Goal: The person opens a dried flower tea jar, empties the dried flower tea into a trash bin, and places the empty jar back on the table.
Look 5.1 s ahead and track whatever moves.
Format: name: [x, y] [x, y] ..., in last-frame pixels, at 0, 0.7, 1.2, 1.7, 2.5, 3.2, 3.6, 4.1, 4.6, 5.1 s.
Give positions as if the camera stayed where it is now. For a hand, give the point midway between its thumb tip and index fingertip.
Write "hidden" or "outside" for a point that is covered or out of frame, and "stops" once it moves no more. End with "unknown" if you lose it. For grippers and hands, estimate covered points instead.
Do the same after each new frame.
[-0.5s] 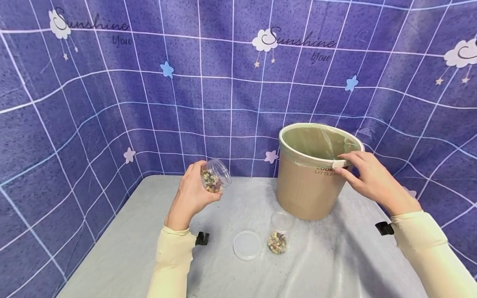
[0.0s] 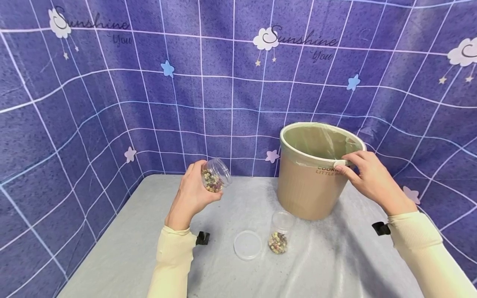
short wide clear plastic jar: [216, 175] [226, 167] [238, 156] [249, 148] [259, 137] [267, 120] [274, 115] [282, 113] [292, 107] [300, 113]
left hand: [209, 178] [219, 170] [232, 159] [243, 151] [252, 141] [258, 122] [265, 117] [272, 116] [281, 110] [287, 114]

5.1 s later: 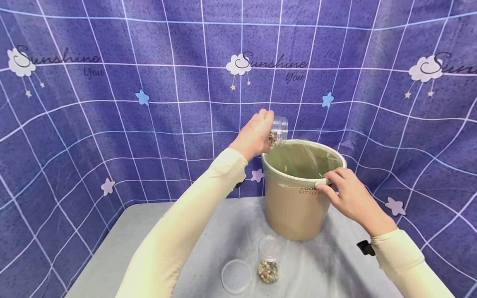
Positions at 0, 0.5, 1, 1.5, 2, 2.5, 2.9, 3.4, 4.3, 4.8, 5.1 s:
short wide clear plastic jar: [277, 132] [280, 144] [285, 149] [288, 148] [289, 150] stops
left hand: [264, 134] [266, 143] [272, 145] [273, 142] [276, 142] [277, 143] [279, 143] [281, 143] [285, 143] [290, 144] [290, 145]

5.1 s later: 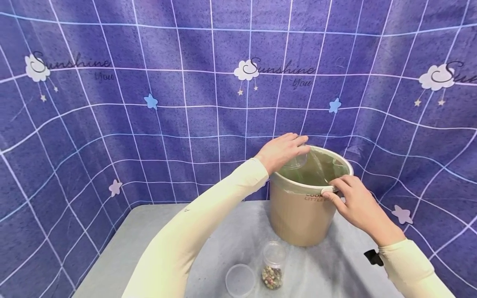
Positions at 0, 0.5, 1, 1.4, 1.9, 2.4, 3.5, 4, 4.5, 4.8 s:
short wide clear plastic jar: [297, 158] [297, 159] [297, 160] [297, 160] [296, 155] [287, 147] [263, 146] [227, 174] [209, 217] [208, 243]
left hand: [297, 151] [298, 152] [298, 154] [298, 155] [292, 148] [278, 146] [260, 153] [226, 176] [208, 219] [208, 246]

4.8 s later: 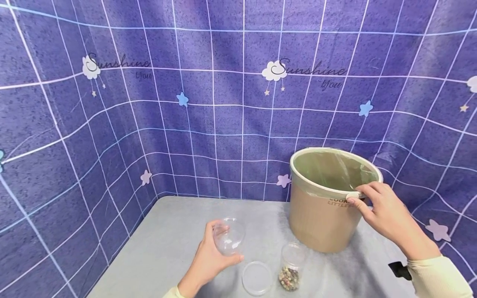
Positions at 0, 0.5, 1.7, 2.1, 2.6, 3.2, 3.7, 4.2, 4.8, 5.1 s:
short wide clear plastic jar: [229, 236] [228, 262] [232, 268] stops
left hand: [229, 239] [225, 265] [228, 271] [229, 273] [227, 273] [226, 269] [226, 268] [224, 264] [226, 252] [233, 249]
right hand: [347, 197] [346, 196] [350, 190] [351, 201] [345, 214] [336, 231] [331, 238] [330, 240] stops

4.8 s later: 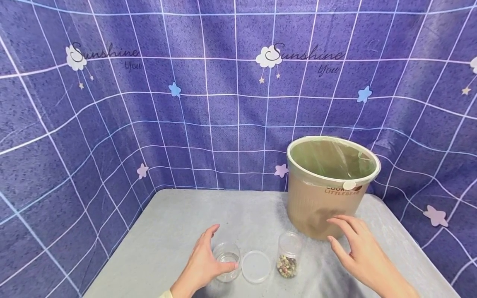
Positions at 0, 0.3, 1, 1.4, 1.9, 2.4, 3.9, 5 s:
tall narrow clear jar of dried flower tea: [288, 255] [288, 255] [288, 255] [288, 255] [288, 255] [288, 253] [287, 244] [265, 208]
left hand: [223, 244] [230, 241] [254, 240] [267, 248] [278, 254] [284, 256] [285, 255] [263, 221]
right hand: [325, 231] [323, 230] [318, 230] [316, 228] [309, 227] [301, 228] [303, 226] [299, 216]

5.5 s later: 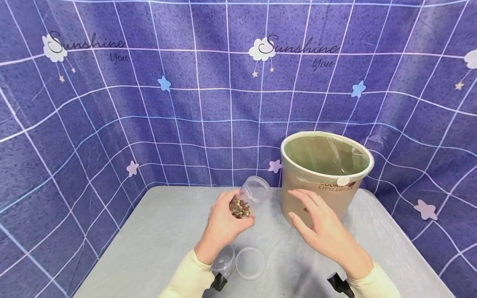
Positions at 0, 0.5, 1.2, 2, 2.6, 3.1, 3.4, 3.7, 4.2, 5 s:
tall narrow clear jar of dried flower tea: [249, 198] [253, 197] [257, 202] [261, 210] [260, 214] stops
left hand: [244, 206] [242, 202] [245, 204] [246, 212] [248, 215] [248, 216] [249, 218] stops
right hand: [286, 203] [281, 193] [273, 194] [270, 200] [268, 203] stops

